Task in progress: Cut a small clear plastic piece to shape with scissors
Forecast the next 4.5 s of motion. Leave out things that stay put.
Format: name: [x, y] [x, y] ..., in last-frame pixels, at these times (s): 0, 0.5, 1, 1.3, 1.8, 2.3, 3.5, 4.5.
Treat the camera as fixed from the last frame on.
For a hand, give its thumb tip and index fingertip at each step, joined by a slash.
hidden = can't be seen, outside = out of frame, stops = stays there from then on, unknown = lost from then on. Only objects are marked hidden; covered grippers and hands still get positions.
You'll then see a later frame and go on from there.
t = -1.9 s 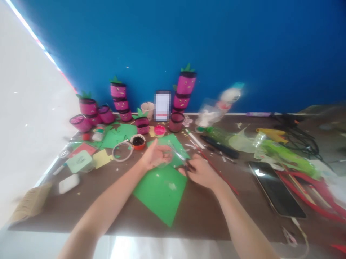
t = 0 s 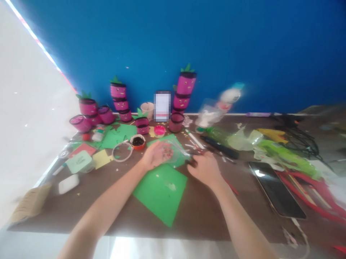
clear plastic bottle section: [170, 153] [169, 153] [169, 153] [170, 156] [171, 158] stops
black-handled scissors: [188, 156] [188, 157] [186, 159] [187, 161] [186, 160] [185, 161] [188, 159] [183, 163]
left hand: [160, 139]/[170, 146] [159, 138]/[168, 145] [162, 140]/[169, 148] [164, 145]/[172, 152] [165, 146]/[173, 154] [166, 148]/[173, 155] [164, 145]/[165, 153] [165, 149]/[172, 159]
right hand: [190, 163]/[197, 168] [191, 162]/[196, 169] [184, 164]/[192, 172] [179, 165]/[189, 173] [181, 165]/[195, 171] [182, 167]/[193, 173] [182, 161]/[190, 170] [180, 171]/[187, 176]

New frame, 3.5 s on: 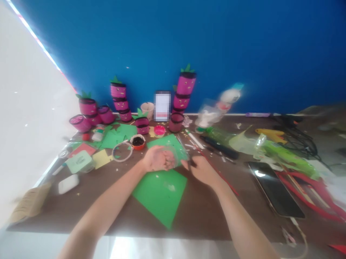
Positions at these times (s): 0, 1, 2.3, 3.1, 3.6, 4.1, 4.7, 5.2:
clear plastic bottle section: [169, 158] [169, 160] [168, 162] [166, 160] [166, 162] [163, 161] [159, 156] [160, 155]
black-handled scissors: [188, 159] [183, 163] [183, 164] [186, 159] [187, 161] [180, 160] stops
left hand: [164, 145]/[165, 153] [165, 149]/[172, 159] [166, 150]/[171, 163] [164, 147]/[170, 159] [163, 148]/[168, 158] [157, 145]/[168, 155] [155, 141]/[165, 145] [156, 141]/[167, 142]
right hand: [182, 161]/[190, 170] [180, 171]/[187, 176] [178, 173]/[187, 176] [179, 165]/[189, 171] [179, 170]/[192, 173] [177, 168]/[186, 171] [179, 169]/[182, 172] [183, 165]/[187, 170]

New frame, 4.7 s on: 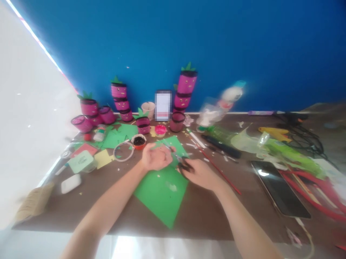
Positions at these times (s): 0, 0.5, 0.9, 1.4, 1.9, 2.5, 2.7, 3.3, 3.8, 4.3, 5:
clear plastic bottle section: [161, 156] [161, 155] [160, 153] [159, 154] [160, 154] [163, 157] [164, 156] [166, 158] [165, 144] [167, 142] [167, 141]
black-handled scissors: [180, 160] [181, 158] [181, 157] [182, 157] [180, 156] [180, 152] [181, 149] [189, 146] [185, 153] stops
left hand: [156, 141]/[166, 144] [157, 140]/[168, 141] [157, 140]/[166, 142] [155, 142]/[166, 144] [156, 140]/[167, 141] [159, 141]/[173, 141] [159, 141]/[173, 141] [159, 143]/[175, 142] [164, 142]/[158, 135] [169, 147]/[160, 134] [168, 146]/[159, 134]
right hand: [180, 168]/[184, 172] [184, 165]/[188, 170] [183, 162]/[186, 167] [182, 163]/[185, 166] [182, 162]/[182, 164] [184, 156]/[185, 146] [184, 152]/[185, 144] [190, 150]/[189, 148] [181, 159]/[190, 163] [180, 159]/[191, 166] [179, 157]/[185, 165]

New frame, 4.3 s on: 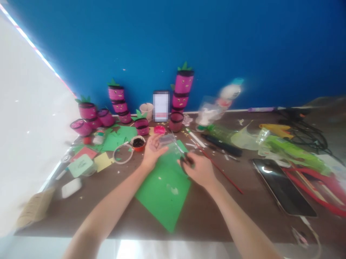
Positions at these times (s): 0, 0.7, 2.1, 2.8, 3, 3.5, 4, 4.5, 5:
clear plastic bottle section: [166, 143] [166, 142] [170, 144] [171, 145] [171, 144] [173, 147] [174, 150] [171, 144] [166, 146]
black-handled scissors: [183, 155] [182, 154] [186, 150] [185, 154] [186, 154] [187, 155] [187, 156] [188, 153] [192, 152]
left hand: [167, 148]/[158, 135] [167, 147]/[158, 135] [171, 151]/[163, 137] [171, 151]/[163, 138] [172, 151]/[163, 138] [173, 154]/[167, 140] [174, 155]/[170, 142] [172, 152]/[164, 138] [163, 145]/[165, 136]
right hand: [179, 160]/[190, 166] [178, 158]/[185, 166] [184, 157]/[191, 161] [181, 157]/[185, 164] [181, 158]/[184, 164] [181, 158]/[185, 164] [180, 159]/[184, 164] [180, 157]/[191, 163] [183, 155]/[192, 162]

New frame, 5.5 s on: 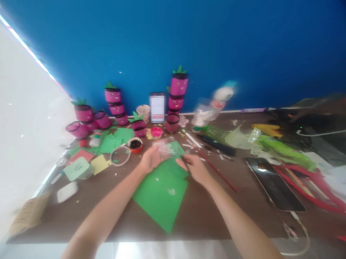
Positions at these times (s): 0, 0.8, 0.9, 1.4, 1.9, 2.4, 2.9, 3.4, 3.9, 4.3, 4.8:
black-handled scissors: [183, 158] [182, 158] [182, 157] [186, 156] [192, 153] [185, 154] [183, 152] [186, 150] [186, 156] [187, 152] [189, 153]
left hand: [158, 145]/[167, 141] [159, 144]/[167, 142] [158, 144]/[166, 141] [156, 143]/[165, 140] [166, 152]/[158, 141] [172, 157]/[158, 137] [169, 155]/[161, 139] [168, 156]/[165, 141] [165, 153]/[164, 141] [167, 161]/[175, 149] [172, 157]/[165, 141]
right hand: [175, 161]/[181, 167] [174, 160]/[182, 167] [175, 159]/[183, 166] [177, 158]/[186, 163] [181, 154]/[184, 157] [176, 157]/[179, 159] [183, 156]/[186, 159] [192, 153]/[191, 152] [178, 155]/[182, 164] [175, 158]/[177, 161] [179, 157]/[180, 159]

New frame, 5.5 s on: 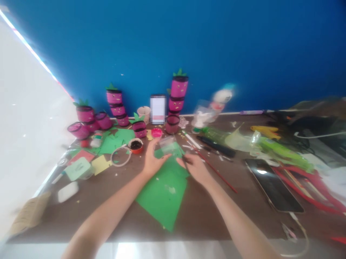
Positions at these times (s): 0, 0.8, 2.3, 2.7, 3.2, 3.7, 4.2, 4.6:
right hand: [176, 160]/[181, 167] [178, 161]/[187, 168] [178, 160]/[189, 166] stops

